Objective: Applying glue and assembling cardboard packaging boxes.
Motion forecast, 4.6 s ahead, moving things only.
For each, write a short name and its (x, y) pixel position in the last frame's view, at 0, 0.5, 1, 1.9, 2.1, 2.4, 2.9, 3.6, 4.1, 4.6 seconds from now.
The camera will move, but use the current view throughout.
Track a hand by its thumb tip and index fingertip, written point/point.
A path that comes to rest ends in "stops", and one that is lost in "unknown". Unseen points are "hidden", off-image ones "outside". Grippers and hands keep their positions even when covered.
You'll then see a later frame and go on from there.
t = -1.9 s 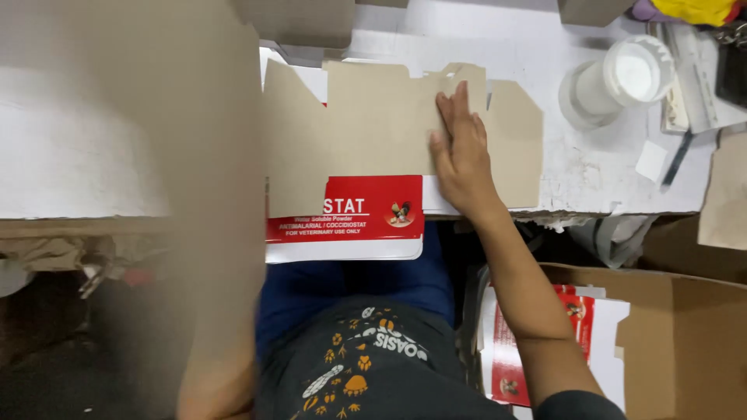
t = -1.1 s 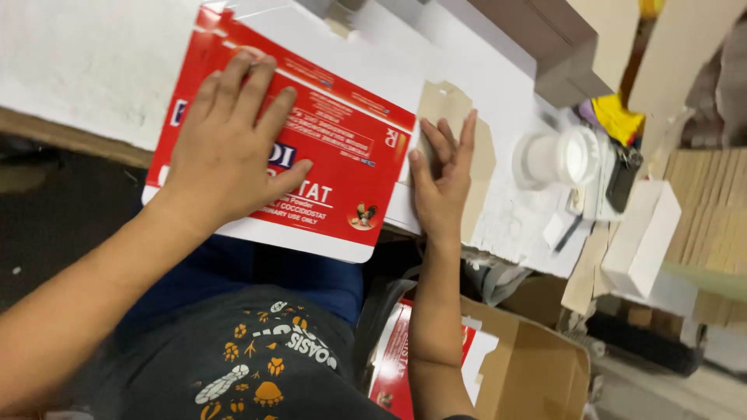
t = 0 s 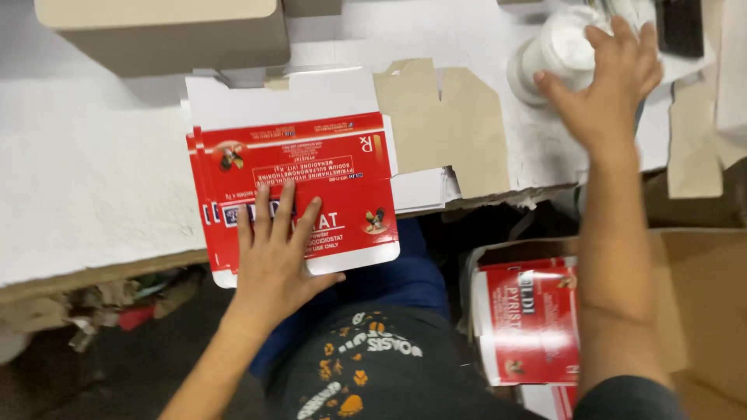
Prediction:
red and white Pyristat carton blank: (327, 169) (351, 167) (353, 173) (341, 174) (339, 173) (341, 173) (346, 176) (332, 172) stops
red and white Pyristat carton blank: (163, 9) (163, 9) (163, 9) (163, 9) (163, 9) (163, 9) (163, 9) (163, 9) (163, 9) outside
left hand: (344, 284)/(318, 206) (340, 278)/(321, 200) (343, 278)/(325, 199) (342, 279)/(323, 203) (342, 279)/(324, 202) (343, 277)/(325, 202) (296, 215)/(263, 162) (287, 208)/(259, 159) (414, 200)/(411, 148) (422, 192)/(417, 147)
right hand: (542, 84)/(597, 30) (549, 102)/(585, 87) (579, 102)/(594, 84) (418, 151)/(407, 137) (419, 146)/(405, 131) (424, 179)/(409, 168) (534, 168)/(534, 119) (420, 172)/(433, 125) (416, 173)/(436, 118) outside

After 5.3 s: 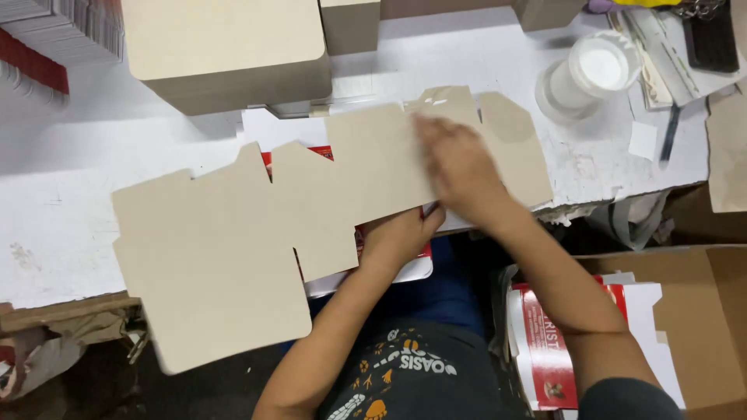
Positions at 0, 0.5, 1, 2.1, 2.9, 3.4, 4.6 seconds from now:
red and white Pyristat carton blank: (391, 251) (376, 241) hidden hidden hidden hidden hidden
red and white Pyristat carton blank: (327, 210) (300, 173) (360, 197) (362, 193) (368, 194) (364, 193) (359, 194)
left hand: (440, 211)/(420, 213) (350, 207)/(339, 195) (348, 228)/(324, 188) (304, 204)/(279, 161) (366, 294)/(337, 220) stops
right hand: (428, 159)/(420, 115) (418, 167)/(435, 120) (427, 165)/(458, 104) (475, 144)/(516, 77) (560, 102)/(604, 79) (548, 129)/(537, 117) (467, 198)/(448, 186)

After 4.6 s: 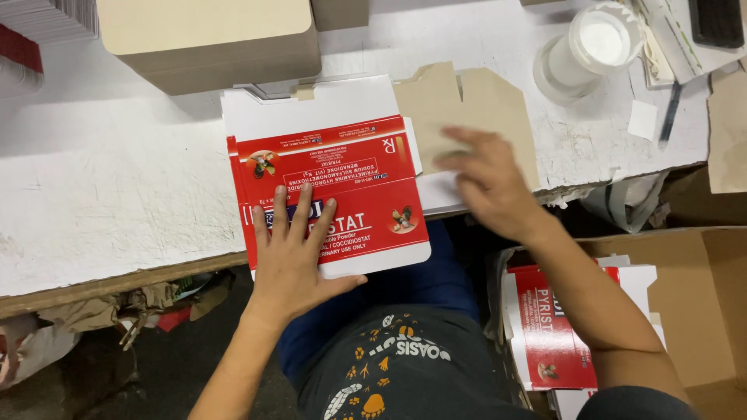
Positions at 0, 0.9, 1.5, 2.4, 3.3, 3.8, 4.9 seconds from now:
red and white Pyristat carton blank: (350, 175) (351, 178) (351, 182) (347, 179) (374, 235) hidden hidden
red and white Pyristat carton blank: (204, 21) (204, 21) (204, 21) hidden (307, 170) (356, 190) (351, 181)
left hand: (362, 280)/(329, 202) (310, 219)/(278, 176) (386, 197)/(368, 149) (427, 187)/(413, 138) (341, 220)/(335, 217) (328, 220)/(298, 169) (367, 285)/(336, 210)
right hand: (463, 179)/(443, 166) (435, 166)/(441, 116) (431, 165)/(437, 116) unknown

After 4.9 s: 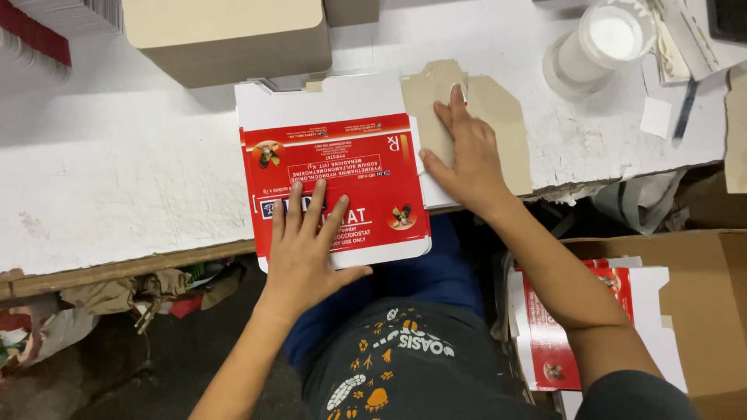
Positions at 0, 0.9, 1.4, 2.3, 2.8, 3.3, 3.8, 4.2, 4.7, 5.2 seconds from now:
red and white Pyristat carton blank: (356, 169) (357, 172) (363, 168) (353, 169) (361, 171) (357, 176) (356, 173) (369, 222) (376, 221) hidden
red and white Pyristat carton blank: (224, 19) (224, 19) (224, 19) (224, 19) (224, 19) (224, 19) (245, 97) (261, 157) (314, 140) (355, 167)
left hand: (370, 272)/(342, 198) (373, 275)/(346, 205) (351, 243)/(318, 178) (314, 198)/(279, 153) (376, 190)/(356, 141) (436, 187)/(427, 140) (435, 186)/(425, 140) (437, 182)/(423, 161) (347, 194)/(342, 178) (327, 201)/(309, 159)
right hand: (426, 156)/(461, 88) (440, 145)/(417, 132) (540, 134)/(541, 84) (437, 156)/(448, 107) (437, 158)/(447, 110) (384, 28)/outside unknown

